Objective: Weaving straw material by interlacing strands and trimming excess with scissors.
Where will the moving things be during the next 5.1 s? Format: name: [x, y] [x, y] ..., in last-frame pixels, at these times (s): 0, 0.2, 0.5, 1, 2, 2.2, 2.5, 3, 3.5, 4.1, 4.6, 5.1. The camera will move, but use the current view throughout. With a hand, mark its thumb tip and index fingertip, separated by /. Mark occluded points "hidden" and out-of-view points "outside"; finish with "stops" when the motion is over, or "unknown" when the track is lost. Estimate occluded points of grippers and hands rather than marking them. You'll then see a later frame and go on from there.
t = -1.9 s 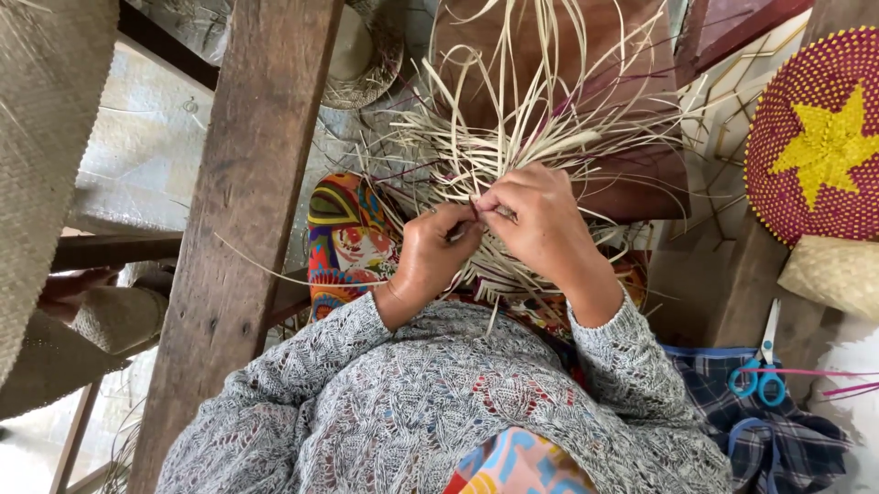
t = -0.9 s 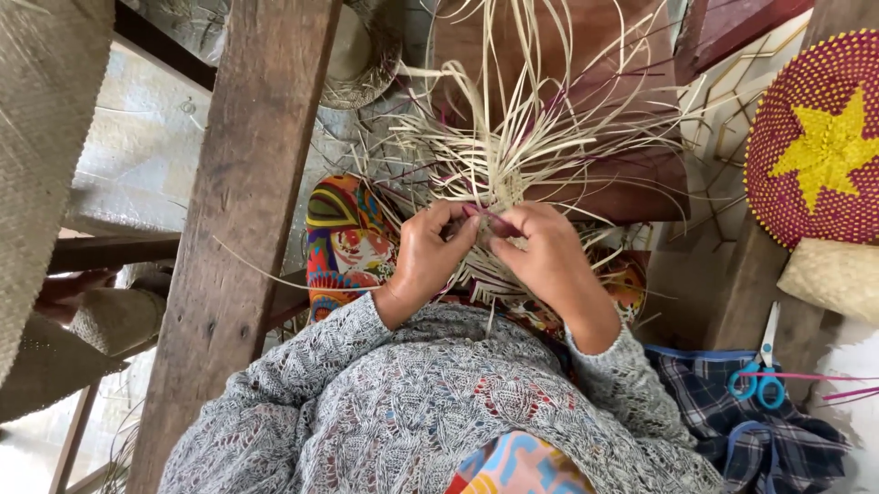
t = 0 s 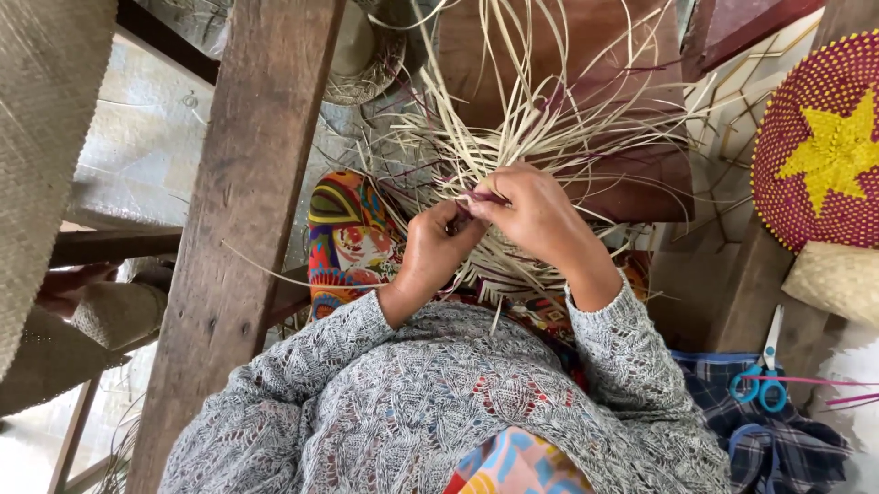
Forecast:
unfinished straw weaving with loose cream and purple strands: [503, 198] [504, 198] [501, 197] [504, 200] [504, 202] [506, 201] [506, 201] [502, 207] [512, 206] [517, 198] [550, 172] [599, 182]
left hand: [483, 225]/[472, 233] [487, 229]/[477, 233] [477, 224]/[473, 227] [478, 216]/[477, 220] [474, 216]/[471, 221] [471, 217]/[465, 224] [476, 216]/[473, 223] [479, 215]/[473, 220] [506, 190]/[490, 205] [430, 111]/[448, 124] [454, 243]/[487, 280] [445, 177]/[504, 175]
right hand: [474, 210]/[479, 211] [470, 206]/[477, 204] [473, 220]/[487, 217] [499, 239]/[510, 232] [490, 217]/[500, 203] [486, 218]/[498, 218] [488, 241]/[502, 247] [613, 220]/[543, 244] [482, 283]/[516, 239] [511, 284]/[525, 282] [549, 236]/[553, 228] [594, 282]/[624, 291]

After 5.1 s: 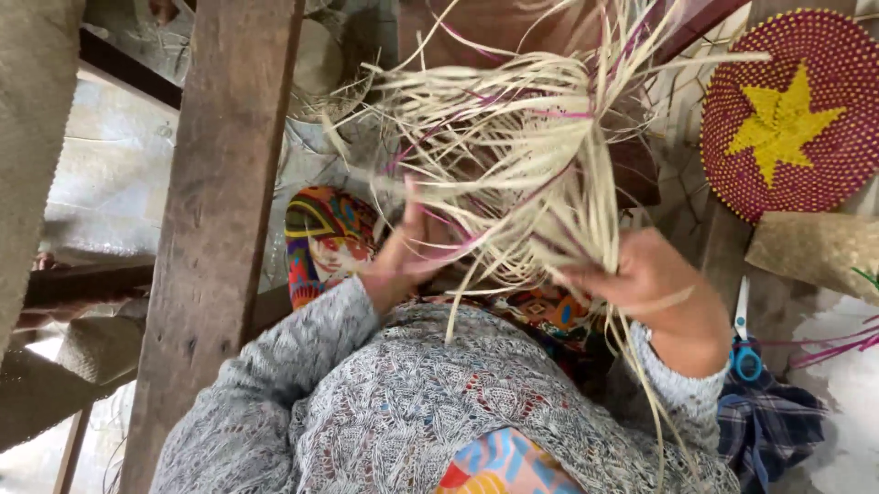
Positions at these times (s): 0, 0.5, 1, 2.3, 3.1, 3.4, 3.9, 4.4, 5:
unfinished straw weaving with loose cream and purple strands: [552, 172] [544, 130] [513, 140] [509, 149] [514, 143] [493, 148] [489, 151] [507, 130] [477, 156]
left hand: [408, 180]/[467, 174] [478, 64]/[468, 16] [449, 284]/[454, 283] [482, 218]/[482, 191] [509, 163]/[494, 162] [462, 138]/[465, 159] [462, 154]/[460, 158] [508, 154]/[479, 163] [449, 163]/[441, 182]
right hand: [551, 266]/[583, 273] [516, 224]/[531, 224] [475, 210]/[498, 234] [467, 230]/[486, 238] [506, 246]/[500, 235] [487, 238]/[481, 209] [498, 203]/[504, 185] [513, 229]/[515, 219] [533, 263]/[546, 249]

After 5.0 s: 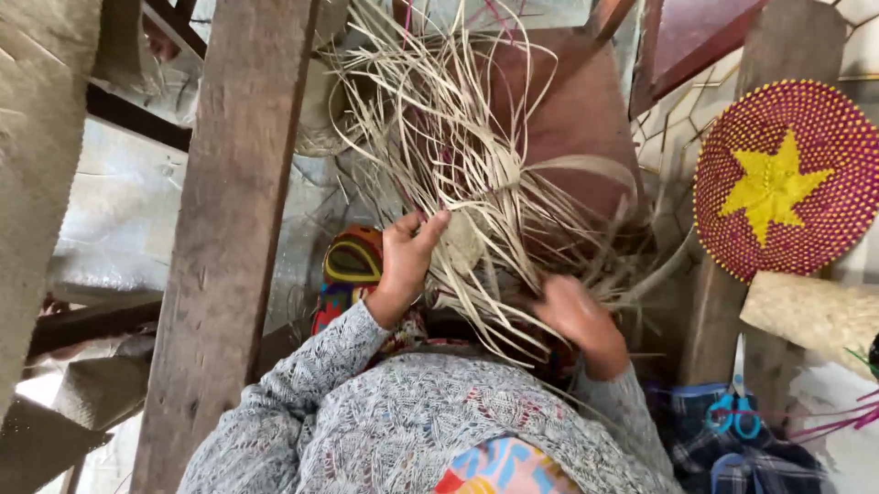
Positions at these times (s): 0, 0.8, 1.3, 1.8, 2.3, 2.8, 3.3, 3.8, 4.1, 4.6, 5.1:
unfinished straw weaving with loose cream and purple strands: [474, 213] [496, 223] [491, 230] [489, 229] [495, 222] [492, 216] [488, 212] [493, 215] [492, 211] [481, 213] [480, 213]
left hand: [447, 221]/[439, 238] [478, 242]/[471, 259] [472, 240]/[465, 238] [439, 223]/[428, 235] [484, 229]/[480, 224] [483, 240]/[477, 219] [482, 242]/[466, 188] [485, 231]/[465, 189] [478, 235]/[455, 190] [463, 234]/[464, 230] [429, 207]/[427, 214]
right hand: [530, 318]/[542, 302] [537, 248]/[530, 224] [499, 258]/[496, 256] [495, 258]/[499, 256] [493, 256]/[493, 253] [485, 232]/[488, 233] [477, 229]/[488, 241] [462, 259]/[462, 271] [480, 235]/[475, 233] [469, 231]/[472, 228] [469, 235]/[473, 233]

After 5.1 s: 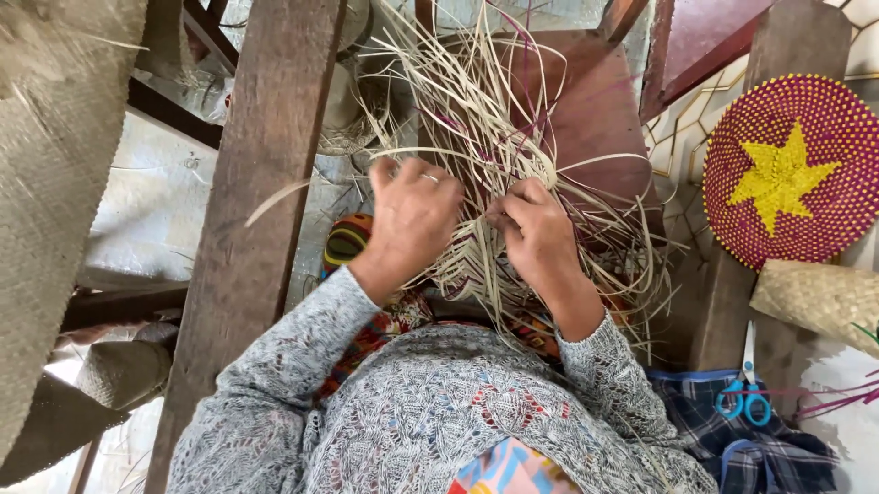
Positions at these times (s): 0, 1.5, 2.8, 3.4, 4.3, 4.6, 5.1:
unfinished straw weaving with loose cream and purple strands: [500, 195] [505, 192] [503, 209] [493, 205] [491, 215] stops
left hand: [452, 188]/[448, 195] [498, 214]/[484, 196] [483, 229]/[475, 239] [463, 250]/[464, 253] [457, 241]/[461, 242] [460, 241]/[463, 247] [467, 255]/[465, 255]
right hand: [488, 217]/[492, 215] [502, 211]/[501, 203] [509, 248]/[512, 241] [472, 220]/[477, 220] [528, 233]/[510, 248] [474, 260]/[471, 262] [494, 249]/[487, 245]

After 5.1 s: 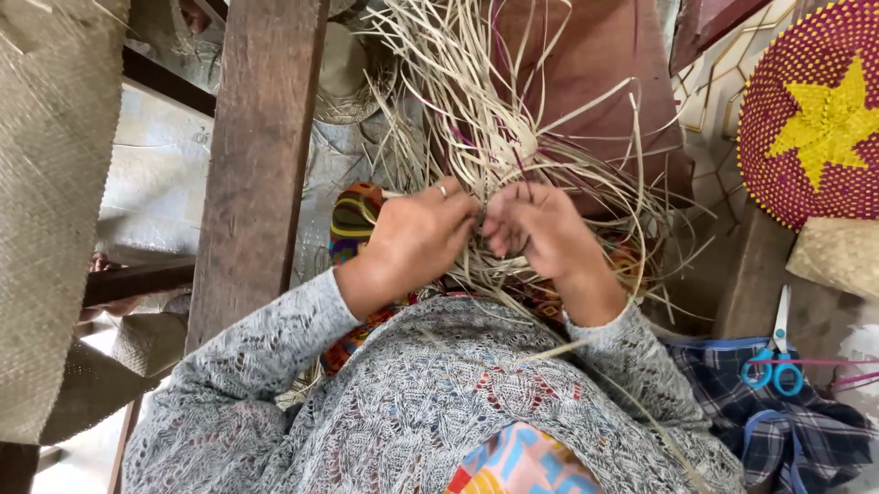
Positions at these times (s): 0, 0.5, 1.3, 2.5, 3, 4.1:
unfinished straw weaving with loose cream and purple strands: [494, 176] [484, 175] [483, 173] [482, 171] [477, 171] [481, 177]
left hand: [471, 219]/[470, 218] [456, 198]/[458, 190] [463, 193]/[467, 185] [461, 200]/[450, 198] [459, 202]/[447, 200] [454, 206]/[456, 207]
right hand: [500, 211]/[493, 208] [465, 191]/[464, 179] [492, 216]/[492, 215] [480, 196]/[484, 180] [480, 208]/[481, 207] [487, 184]/[499, 180]

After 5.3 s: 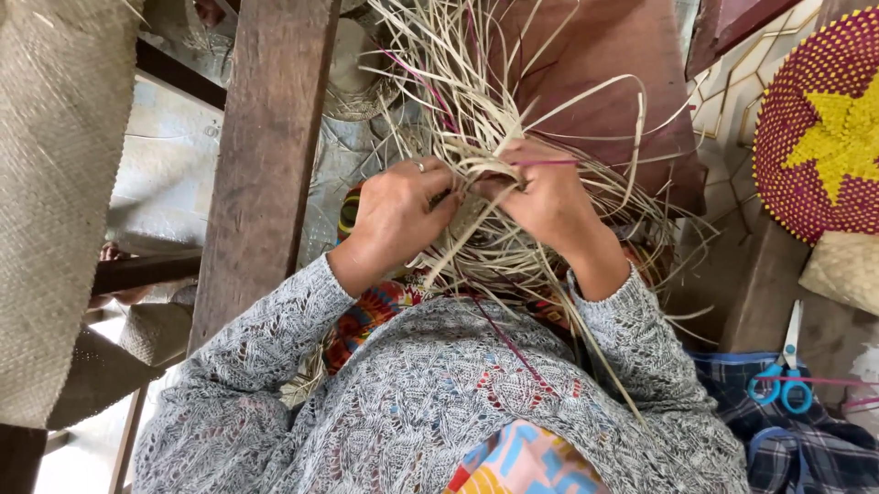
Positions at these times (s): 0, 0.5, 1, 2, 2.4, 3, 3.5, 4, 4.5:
unfinished straw weaving with loose cream and purple strands: [486, 176] [481, 171] [471, 172] [467, 165] [476, 165] [467, 163] [471, 160] [430, 146] [441, 148]
left hand: [460, 196]/[454, 195] [459, 194]/[439, 193] [445, 189]/[442, 183] [453, 187]/[453, 140] [453, 180]/[435, 102] [417, 168]/[442, 157] [412, 180]/[436, 168] [372, 113]/[381, 96] [406, 161]/[412, 161]
right hand: [471, 180]/[479, 178] [474, 184]/[479, 184] [685, 231]/[646, 206] [456, 183]/[461, 178] [687, 149]/[550, 114] [461, 171]/[460, 164] [460, 171]/[461, 164] [456, 169]/[463, 175] [452, 145]/[442, 108]

